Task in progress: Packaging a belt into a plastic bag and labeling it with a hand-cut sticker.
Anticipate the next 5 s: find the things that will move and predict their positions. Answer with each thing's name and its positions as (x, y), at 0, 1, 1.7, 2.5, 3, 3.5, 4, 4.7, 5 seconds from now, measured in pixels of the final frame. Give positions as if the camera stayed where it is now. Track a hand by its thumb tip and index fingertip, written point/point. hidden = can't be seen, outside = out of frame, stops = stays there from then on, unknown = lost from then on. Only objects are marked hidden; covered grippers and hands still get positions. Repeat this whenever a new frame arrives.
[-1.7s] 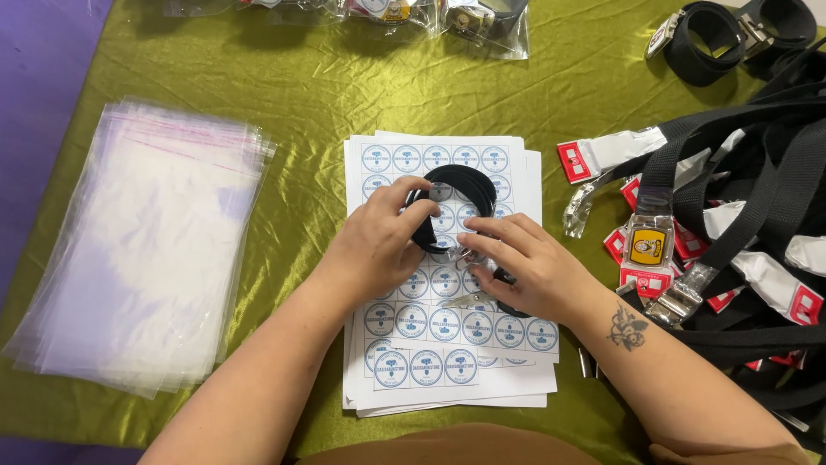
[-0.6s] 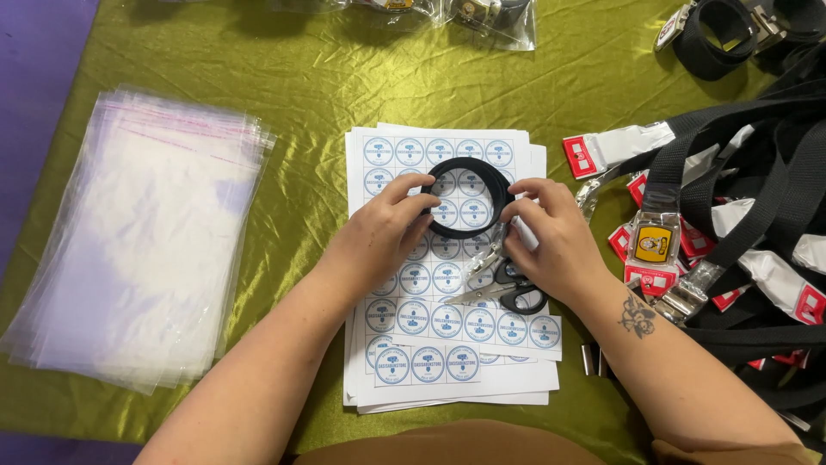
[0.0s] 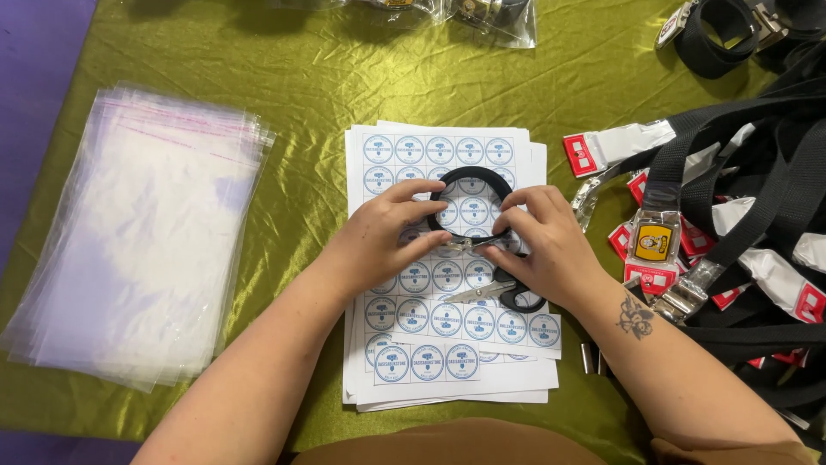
coiled black belt with silver buckle: (470, 207) (471, 197) (473, 215) (481, 198) (481, 199) (480, 198) (496, 189) stops
clear plastic bag: (145, 236) (145, 236) (145, 236) (145, 236) (145, 236) (144, 244) (357, 180) (321, 179) (309, 177)
left hand: (448, 231)/(447, 206) (428, 234)/(428, 224) (435, 247)/(449, 193) (424, 224)/(433, 191) (259, 152)/(184, 113) (214, 131)/(187, 105) (454, 248)/(440, 190) (374, 217)/(390, 186) (361, 215)/(383, 184)
right hand: (485, 241)/(499, 230) (487, 238)/(483, 230) (479, 254)/(498, 244) (485, 234)/(485, 226) (486, 237)/(485, 226) (485, 234)/(484, 225) (489, 231)/(501, 216) (497, 222)/(499, 210) (502, 220)/(502, 209)

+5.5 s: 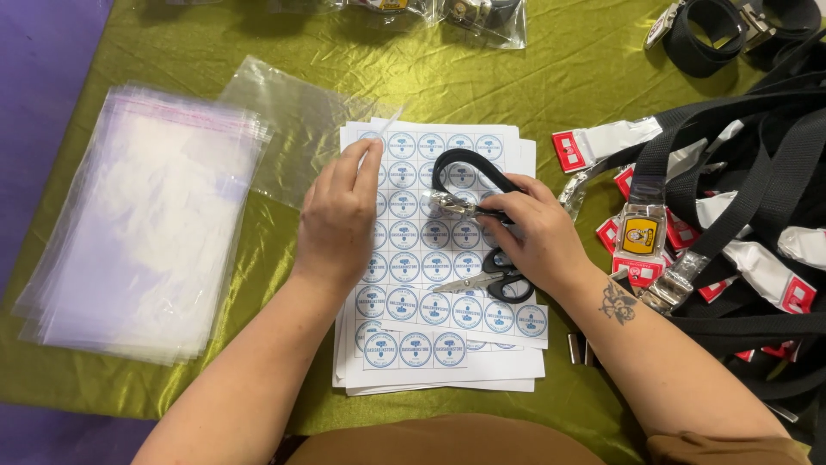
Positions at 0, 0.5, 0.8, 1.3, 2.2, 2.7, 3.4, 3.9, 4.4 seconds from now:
coiled black belt with silver buckle: (471, 186) (459, 189) (456, 194) (455, 195) (456, 200) (460, 200) (480, 178) (474, 184) (488, 184)
clear plastic bag: (310, 139) (353, 125) (350, 127) (349, 126) (364, 120) (375, 121) (409, 133) (418, 136) (425, 168)
left hand: (352, 192)/(376, 146) (374, 205)/(411, 152) (402, 211)/(412, 189) (428, 230)/(413, 196) (410, 209)/(419, 186) (385, 183)/(407, 156) (419, 202)/(450, 176) (463, 258)/(497, 214) (469, 256)/(499, 213)
right hand: (484, 214)/(484, 205) (482, 217)/(482, 208) (474, 224)/(472, 213) (482, 222)/(482, 206) (464, 237)/(452, 212) (480, 225)/(462, 210) (490, 211)/(479, 193) (479, 221)/(487, 215) (488, 214)/(492, 205)

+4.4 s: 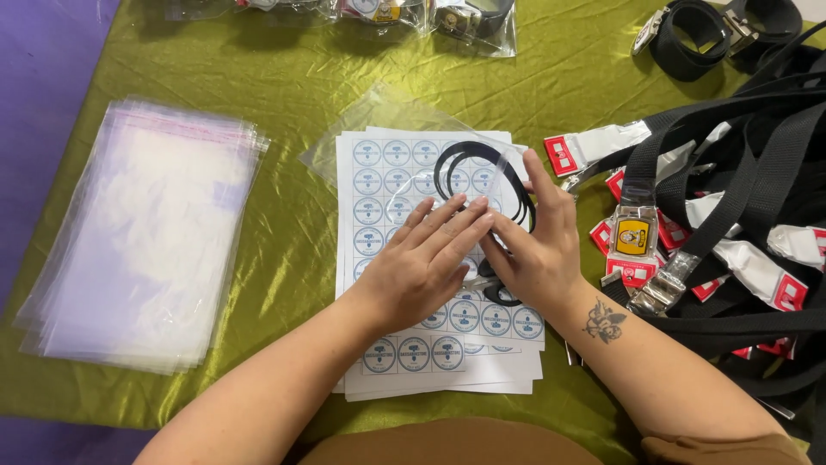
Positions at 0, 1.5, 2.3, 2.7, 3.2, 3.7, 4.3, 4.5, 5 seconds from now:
coiled black belt with silver buckle: (481, 189) (447, 195) (442, 190) (439, 188) (442, 189) (451, 182) (452, 199) (448, 192) (443, 196)
clear plastic bag: (419, 174) (409, 182) (413, 168) (406, 172) (409, 163) (457, 196) (493, 222) (488, 217) (480, 218)
left hand: (465, 260)/(493, 216) (400, 199)/(409, 176) (408, 200)/(417, 172) (403, 199)/(409, 169) (417, 207)/(422, 171) (440, 214)/(457, 206) (422, 207)/(453, 191) (385, 185)/(411, 173) (385, 186)/(405, 169)
right hand: (482, 218)/(486, 209) (475, 240)/(492, 215) (505, 205)/(524, 174) (511, 200)/(518, 197) (471, 234)/(456, 222) (473, 230)/(465, 219) (458, 261)/(467, 229) (463, 245)/(473, 228) (463, 242)/(454, 226)

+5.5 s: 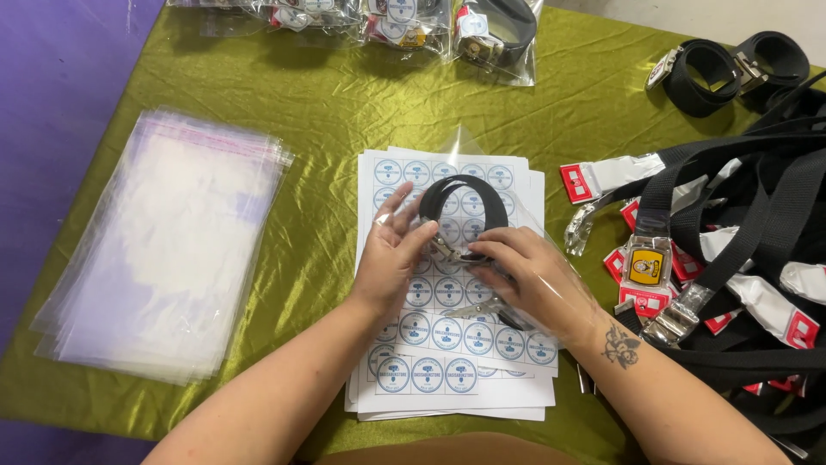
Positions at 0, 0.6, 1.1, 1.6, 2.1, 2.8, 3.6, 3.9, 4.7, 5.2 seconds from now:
coiled black belt with silver buckle: (462, 220) (456, 202) (458, 208) (464, 214) (471, 211) (465, 211) (467, 215) (465, 208) (446, 182) (425, 164)
clear plastic bag: (497, 243) (492, 223) (494, 229) (497, 237) (502, 233) (497, 234) (502, 243) (499, 236) (488, 208) (475, 176)
left hand: (434, 221)/(415, 184) (444, 253)/(416, 180) (443, 261)/(417, 181) (445, 268)/(428, 182) (435, 257)/(434, 189) (439, 264)/(434, 192) (456, 266)/(456, 193) (460, 272)/(455, 186) (420, 238)/(437, 186) (434, 236)/(436, 196)
right hand: (472, 268)/(472, 247) (504, 238)/(497, 214) (489, 247)/(479, 229) (482, 260)/(466, 245) (503, 237)/(491, 237) (482, 256)/(484, 244) (473, 260)/(466, 246) (473, 259)/(472, 231) (501, 240)/(486, 195) (640, 208)/(657, 181)

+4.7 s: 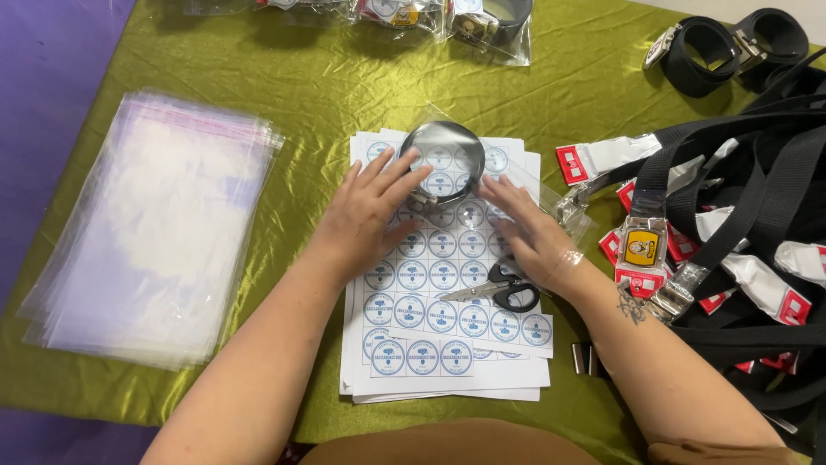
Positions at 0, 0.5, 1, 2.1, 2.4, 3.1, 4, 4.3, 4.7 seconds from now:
coiled black belt with silver buckle: (441, 165) (419, 147) stops
clear plastic bag: (484, 191) (470, 159) stops
black-handled scissors: (497, 288) (497, 288) (493, 287) (503, 298) (497, 307) (502, 305) (501, 303) stops
short strip of blue logo stickers: (422, 358) (422, 358) (425, 363) (443, 226) (442, 229) (451, 245) (455, 256) stops
single round blue logo sticker: (456, 357) (456, 357) (456, 357) (465, 199) (460, 202) (472, 218) (478, 229) stops
left hand: (416, 222)/(432, 169) (429, 220)/(431, 178) (446, 396)/(438, 304) (448, 226)/(438, 209) (444, 223)/(443, 230) (458, 236)/(436, 246) (465, 248)/(446, 256) stops
right hand: (498, 223)/(482, 178) (638, 186)/(656, 157) (519, 302)/(507, 271) (496, 327)/(501, 318) (512, 335)/(482, 329) (510, 331)/(487, 318) (503, 331)/(488, 321) (501, 333)/(491, 322) (496, 331)/(498, 322)

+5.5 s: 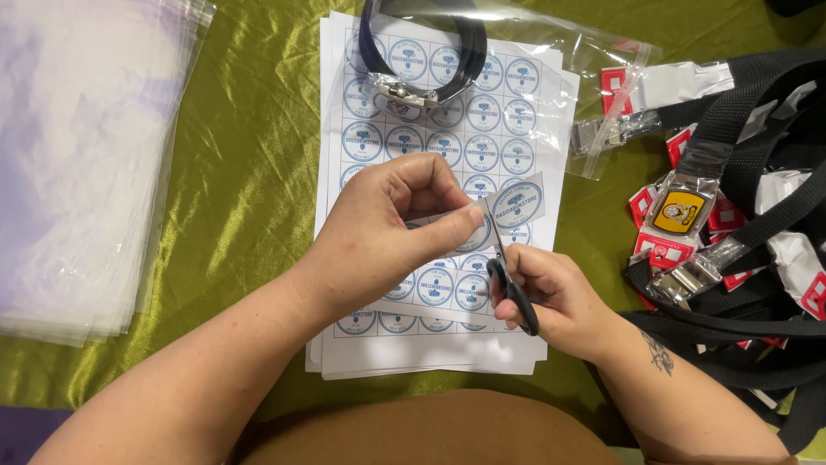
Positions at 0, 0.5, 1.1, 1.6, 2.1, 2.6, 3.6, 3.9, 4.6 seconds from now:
coiled black belt with silver buckle: (422, 45) (422, 45) (422, 45) (422, 45) (422, 45) (422, 45) (422, 42) (436, 54) (441, 62)
clear plastic bag: (497, 78) (497, 78) (497, 78) (497, 78) (497, 78) (497, 78) (482, 75) (498, 88) (501, 97)
black-handled scissors: (506, 269) (506, 283) (502, 277) (502, 283) (522, 245) (489, 212) stops
short strip of blue logo stickers: (465, 229) (456, 248) (454, 247) (450, 247) (437, 273) (461, 292) stops
single round blue logo sticker: (516, 204) (524, 228) (514, 217) (517, 222) (514, 210) (506, 245) (558, 71) (468, 112) (449, 126)
long strip of blue logo stickers: (435, 287) (435, 287) (435, 287) (435, 287) (489, 263) stops
left hand: (482, 214)/(453, 223) (487, 235)/(466, 240) (470, 239)/(497, 214) (464, 246)/(526, 214) (462, 241)/(519, 194) (485, 269)/(524, 257) (371, 131)/(373, 28) (400, 149)/(396, 46) (410, 152)/(404, 68)
right hand: (497, 309)/(516, 299) (499, 321)/(506, 297) (492, 309)/(515, 294) (488, 305)/(515, 296) (524, 246)/(528, 227) (518, 256)/(518, 222) (569, 79)/(571, 69) (489, 117)/(485, 105) (470, 132)/(481, 136)

